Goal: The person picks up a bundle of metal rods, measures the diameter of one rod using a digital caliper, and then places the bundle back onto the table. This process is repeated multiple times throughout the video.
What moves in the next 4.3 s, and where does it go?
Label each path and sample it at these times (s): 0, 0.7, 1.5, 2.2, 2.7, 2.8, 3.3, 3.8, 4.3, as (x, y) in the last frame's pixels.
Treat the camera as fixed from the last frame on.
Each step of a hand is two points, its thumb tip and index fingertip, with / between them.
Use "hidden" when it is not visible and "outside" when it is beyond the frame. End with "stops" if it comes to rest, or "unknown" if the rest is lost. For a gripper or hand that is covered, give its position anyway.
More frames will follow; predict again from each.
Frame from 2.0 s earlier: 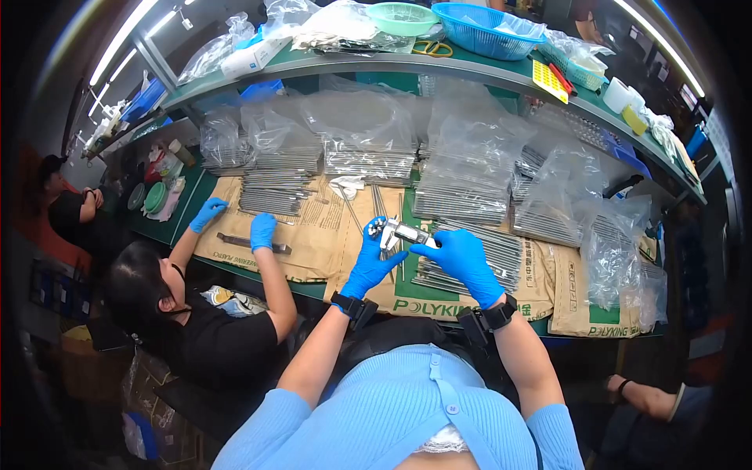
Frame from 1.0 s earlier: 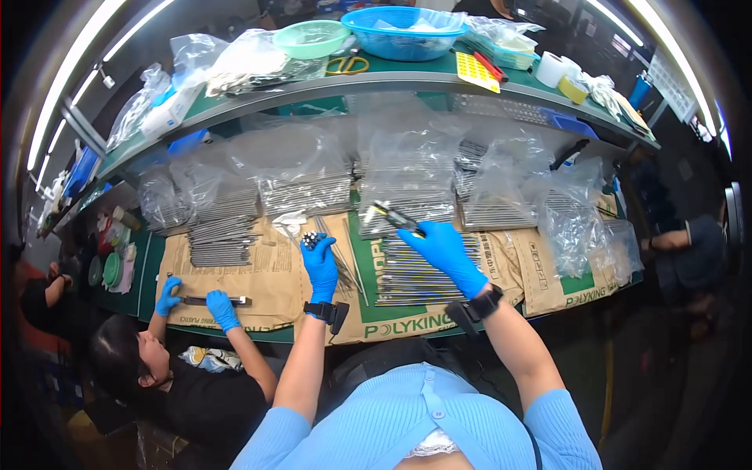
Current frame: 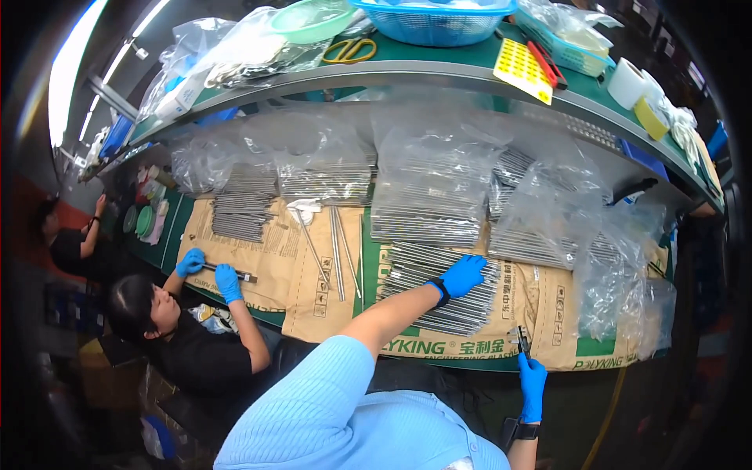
digital caliper: (523, 343) (511, 342) (493, 341) (485, 337) (463, 321) (450, 314) (431, 316) (439, 321) (437, 326)
bundle of metal rods: (337, 253) (337, 253) (348, 252) (336, 255) (329, 266) (318, 265) (298, 279) (298, 262) (290, 284)
left hand: (478, 277)/(481, 270) (335, 254)/(327, 253) (363, 267)/(354, 264) (345, 260)/(338, 258) (350, 260)/(353, 260) (344, 260)/(347, 257) (333, 262)/(335, 261) (333, 249)/(333, 257) (324, 254)/(325, 256)
right hand: (522, 356)/(522, 370) (509, 355)/(515, 367) (489, 352)/(498, 361) (478, 349)/(489, 355) (462, 341)/(475, 346) (450, 333)/(464, 336) (432, 335)/(447, 335) (438, 342)/(453, 344) (435, 345)/(452, 344)

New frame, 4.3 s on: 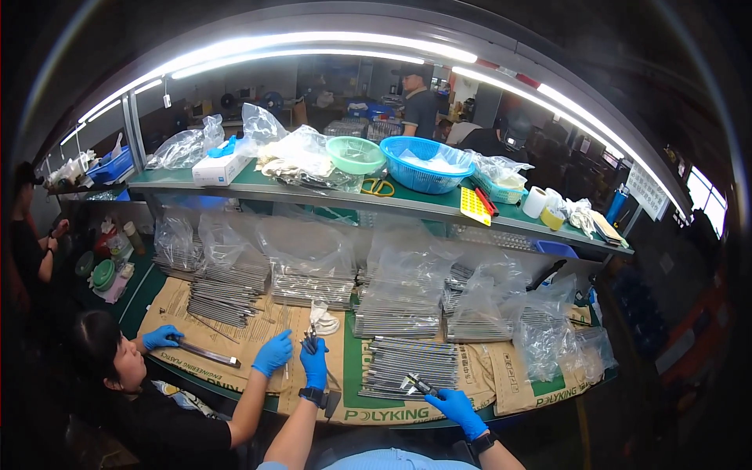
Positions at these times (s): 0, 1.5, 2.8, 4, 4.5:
digital caliper: (423, 387) (330, 349) (375, 342) (368, 346) (367, 344)
bundle of metal rods: (313, 350) (304, 392) (328, 360) (334, 365) (335, 365)
left hand: (320, 339)/(320, 342) (303, 385)/(304, 381) (339, 356)/(340, 347) (348, 363)/(348, 353) (349, 359)/(350, 350)
right hand: (426, 399)/(436, 400) (331, 360)/(339, 362) (380, 356)/(388, 343) (372, 359)/(386, 354) (372, 356)/(384, 351)

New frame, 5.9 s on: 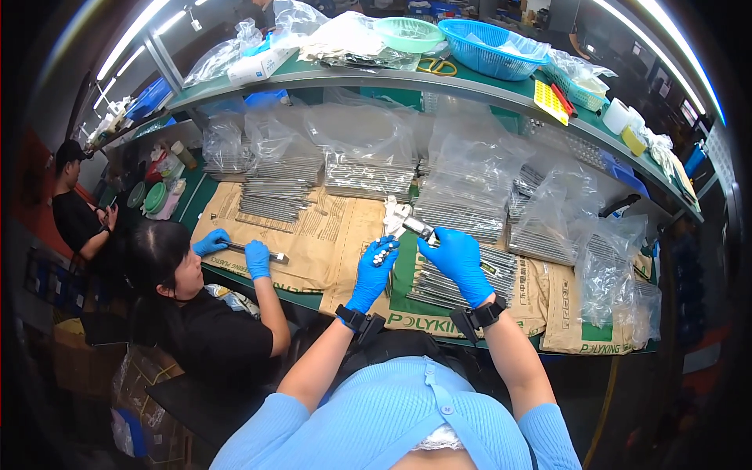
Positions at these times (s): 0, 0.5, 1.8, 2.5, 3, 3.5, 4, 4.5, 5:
digital caliper: (417, 228) (418, 240) (428, 228) (411, 241) (413, 244) (420, 224) (412, 238) (409, 249) (423, 226)
bundle of metal rods: (381, 261) (381, 262) (379, 272) (379, 262) (379, 265) (367, 270) (376, 260) (379, 263) (373, 272)
left hand: (397, 254)/(393, 237) (396, 255)/(392, 242) (394, 266)/(390, 243) (394, 254)/(389, 240) (395, 255)/(390, 241) (382, 262)/(381, 243) (393, 257)/(388, 242) (396, 261)/(390, 247) (388, 268)/(390, 254)
right hand: (418, 243)/(436, 241) (422, 254)/(442, 254) (432, 245)/(452, 245) (415, 256)/(434, 254) (416, 259)/(436, 258) (424, 240)/(445, 241) (413, 254)/(434, 250) (414, 265)/(436, 264) (425, 245)/(448, 246)

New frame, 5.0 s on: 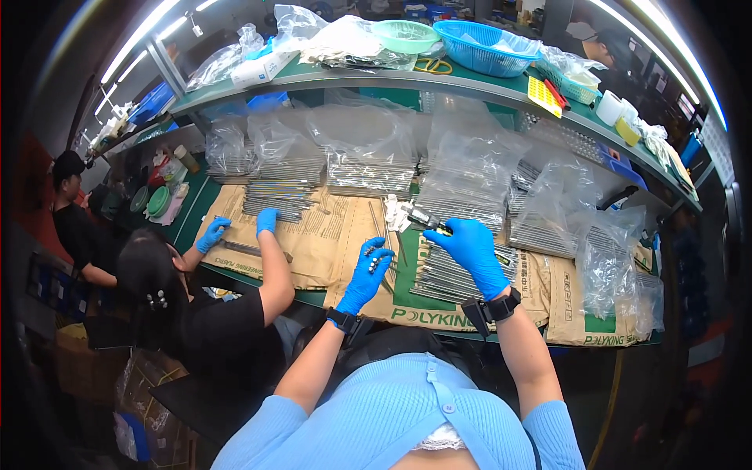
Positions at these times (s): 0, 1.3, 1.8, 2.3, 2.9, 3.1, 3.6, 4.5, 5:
digital caliper: (424, 219) (417, 242) (410, 222) (411, 241) (410, 245) (410, 243) (416, 240) (416, 217) (416, 239)
bundle of metal rods: (376, 266) (380, 260) (383, 259) (383, 252) (382, 249) (384, 248) (385, 252) (384, 254) (384, 248)
left hand: (391, 261)/(393, 248) (394, 261)/(390, 240) (398, 256)/(400, 235) (399, 249)/(389, 224) (400, 250)/(386, 224) (401, 250)/(390, 226) (403, 256)/(395, 229) (399, 256)/(400, 234) (401, 249)/(393, 225)
right hand: (427, 236)/(449, 237) (420, 256)/(441, 257) (418, 236)/(440, 235) (417, 256)/(435, 253) (413, 260)/(433, 258) (414, 258)/(435, 258) (420, 254)/(442, 257) (420, 232)/(444, 234) (419, 254)/(440, 256)

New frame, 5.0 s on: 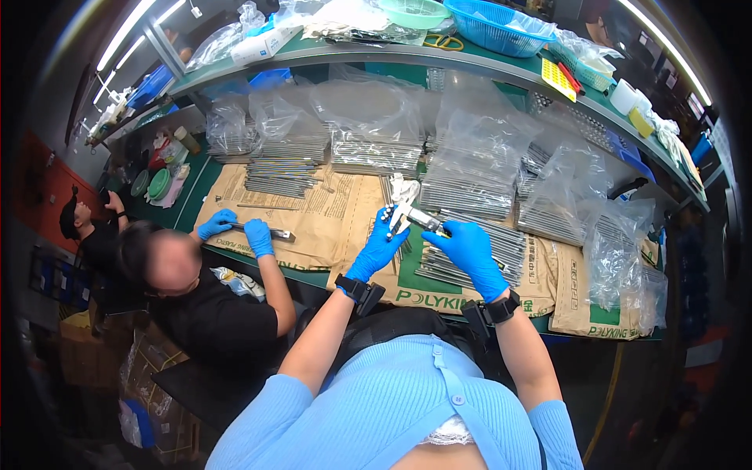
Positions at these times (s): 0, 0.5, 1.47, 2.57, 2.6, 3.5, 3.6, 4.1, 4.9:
digital caliper: (423, 220) (420, 227) (506, 197) (474, 225) (469, 222) (435, 231) (433, 239) (426, 261) (434, 268)
bundle of metal rods: (390, 228) (392, 228) (440, 214) hidden hidden hidden hidden hidden hidden
left hand: (407, 230)/(399, 205) (412, 234)/(402, 208) (441, 221)/(452, 220) (442, 156)/(450, 158) (433, 151)/(442, 151) (403, 119)/(413, 118) (397, 116)/(407, 114) (390, 116)/(398, 113) (408, 142)/(416, 144)
right hand: (426, 236)/(447, 238) (424, 243)/(447, 246) (506, 212)/(515, 220) (481, 239)/(487, 225) (473, 237)/(480, 220) (429, 238)/(428, 205) (427, 245)/(424, 211) (413, 256)/(407, 223) (435, 265)/(431, 233)

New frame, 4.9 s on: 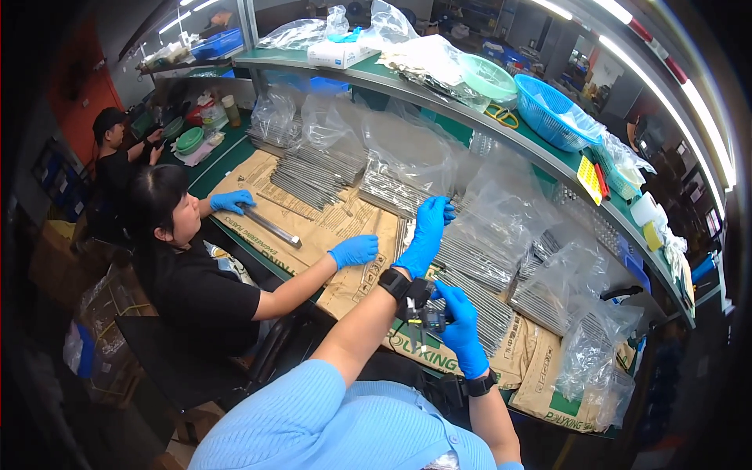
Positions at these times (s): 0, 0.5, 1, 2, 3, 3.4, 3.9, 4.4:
digital caliper: (428, 317) (510, 342) (511, 338) (397, 240) (484, 232) (504, 218) (494, 206) (490, 201)
bundle of metal rods: (401, 241) (396, 251) (387, 257) (400, 271) (407, 273) (419, 265) (473, 281) (479, 273)
left hand: (441, 195)/(446, 199) (395, 252)/(387, 253) (388, 264)/(383, 260) (407, 274)/(408, 265) (428, 276)/(428, 275) (447, 272)/(448, 268) (483, 292)/(482, 282) (485, 285)/(482, 281)
right hand: (430, 315)/(436, 286) (498, 347)/(506, 335) (502, 341)/(503, 336) (388, 261)/(394, 253) (497, 229)/(473, 224) (501, 219)/(483, 219) (486, 209)/(481, 218) (483, 204)/(481, 212)

